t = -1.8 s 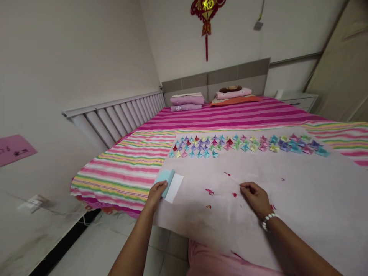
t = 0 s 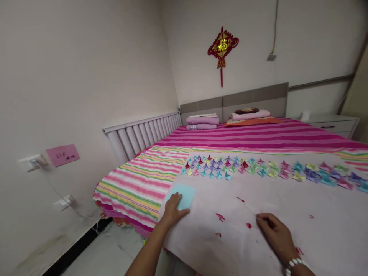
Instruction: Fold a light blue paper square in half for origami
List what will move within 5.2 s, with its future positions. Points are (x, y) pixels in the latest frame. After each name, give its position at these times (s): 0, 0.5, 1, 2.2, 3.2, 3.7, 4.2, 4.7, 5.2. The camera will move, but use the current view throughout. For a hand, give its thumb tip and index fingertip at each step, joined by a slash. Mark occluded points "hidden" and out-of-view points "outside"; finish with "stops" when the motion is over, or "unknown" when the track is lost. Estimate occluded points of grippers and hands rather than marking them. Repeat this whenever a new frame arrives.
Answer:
light blue paper square: (182, 195) (182, 195) (182, 195) (182, 194) (169, 181) (183, 192) (229, 250) (219, 257) (231, 251)
left hand: (188, 210)/(183, 196) (182, 204)/(180, 198) (189, 213)/(185, 200) (186, 212)/(184, 201) (165, 181)/(165, 187) (172, 189)/(175, 185) (200, 202)/(198, 197) (201, 212)/(199, 209) (184, 212)/(185, 217)
right hand: (258, 217)/(257, 217) (258, 217)/(258, 217) (259, 218)/(259, 217) (261, 218)/(261, 218) (260, 218)/(260, 218) (261, 209)/(261, 209) (237, 233)/(240, 244) (233, 233)/(231, 231) (244, 235)/(246, 249)

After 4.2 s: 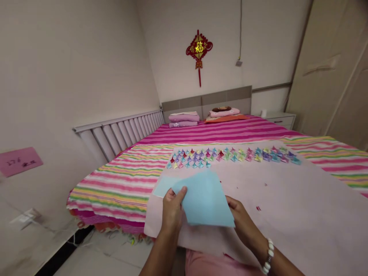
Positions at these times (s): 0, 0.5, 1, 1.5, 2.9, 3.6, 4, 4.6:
light blue paper square: (205, 199) (200, 209) (212, 215) (222, 211) (207, 220) (223, 214) (225, 216) (226, 221)
light blue paper square: hidden hidden (182, 213) (173, 186) (169, 186) stops
left hand: (185, 186)/(183, 184) (186, 195)/(184, 194) (171, 199)/(173, 204) (170, 183)/(171, 180) (200, 209)/(211, 212) (206, 212)/(212, 204) (209, 226)/(193, 193) (209, 224)/(210, 224)
right hand: (215, 204)/(217, 212) (212, 206)/(211, 206) (221, 207)/(222, 218) (229, 207)/(229, 215) (225, 242)/(211, 234) (243, 230)/(238, 227) (242, 228)/(240, 229) (250, 228)/(248, 231)

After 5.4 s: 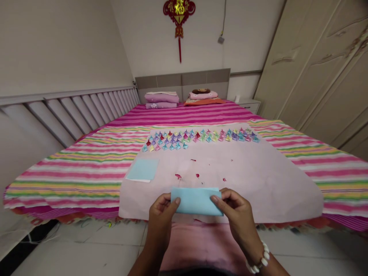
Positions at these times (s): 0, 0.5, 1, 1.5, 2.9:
left hand: (179, 198)/(177, 200) (179, 197)/(170, 184) (178, 197)/(170, 183) (178, 197)/(170, 184) (193, 195)/(196, 203)
right hand: (214, 197)/(219, 204) (213, 198)/(212, 193) (212, 197)/(218, 204) (212, 196)/(218, 205) (198, 197)/(207, 206)

